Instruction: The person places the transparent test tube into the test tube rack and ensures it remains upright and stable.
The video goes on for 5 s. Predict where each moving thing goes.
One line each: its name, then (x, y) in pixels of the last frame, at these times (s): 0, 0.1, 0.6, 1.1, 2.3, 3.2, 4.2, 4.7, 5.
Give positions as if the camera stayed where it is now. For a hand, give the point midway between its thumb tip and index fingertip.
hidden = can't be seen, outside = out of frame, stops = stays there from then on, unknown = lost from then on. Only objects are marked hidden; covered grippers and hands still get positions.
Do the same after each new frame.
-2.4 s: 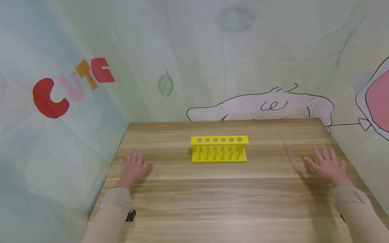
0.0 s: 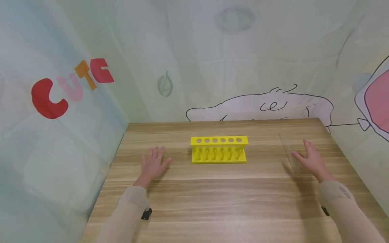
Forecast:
right hand: (290, 144) (289, 144) (288, 145) (288, 144) (286, 143) (284, 142) (280, 140) (278, 141) (278, 142)

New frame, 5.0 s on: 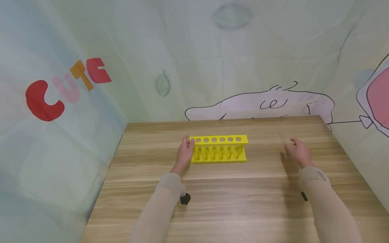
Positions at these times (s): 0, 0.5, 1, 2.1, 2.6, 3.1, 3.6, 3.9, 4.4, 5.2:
transparent glass test tube: (289, 152) (289, 152) (289, 152) (289, 152) (289, 152) (289, 152) (289, 152) (289, 150) (290, 149) (297, 149)

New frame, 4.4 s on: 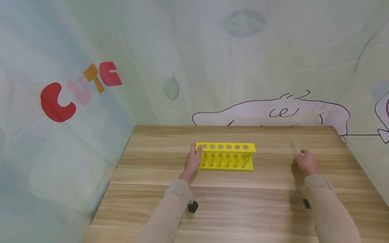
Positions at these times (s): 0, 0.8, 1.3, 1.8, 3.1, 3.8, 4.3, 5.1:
transparent glass test tube: (300, 159) (307, 159) (308, 158) (307, 156) (304, 151) (304, 149) (302, 148) (297, 145)
right hand: (289, 154) (295, 150) (295, 148) (295, 146) (294, 140) (292, 138) (289, 137) (285, 136)

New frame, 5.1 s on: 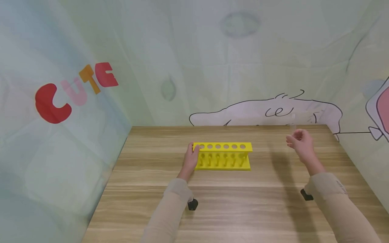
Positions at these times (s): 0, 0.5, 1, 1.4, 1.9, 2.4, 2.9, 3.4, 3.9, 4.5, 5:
transparent glass test tube: (292, 143) (289, 141) (286, 139) (284, 137) (282, 137) (280, 135) (278, 132) (274, 130) (271, 128) (267, 127) (263, 126)
right hand: (281, 135) (277, 132) (274, 131) (271, 130) (269, 130) (268, 129) (267, 126) (265, 123) (261, 122) (258, 121) (255, 119)

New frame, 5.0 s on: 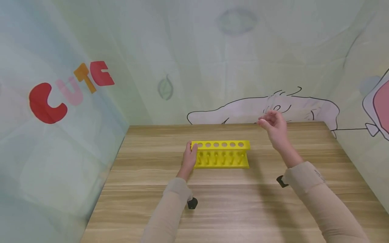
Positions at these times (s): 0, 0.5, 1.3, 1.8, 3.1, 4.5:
transparent glass test tube: (261, 124) (259, 123) (255, 121) (253, 122) (248, 128) (245, 133)
right hand: (253, 117) (251, 117) (247, 115) (243, 117) (238, 121) (235, 125)

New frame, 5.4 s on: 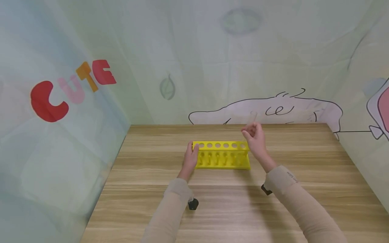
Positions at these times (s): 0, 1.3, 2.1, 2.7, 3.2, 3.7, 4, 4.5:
transparent glass test tube: (246, 136) (245, 139) (245, 141) (245, 142) stops
right hand: (237, 128) (236, 131) (235, 134) (235, 135) (235, 136) stops

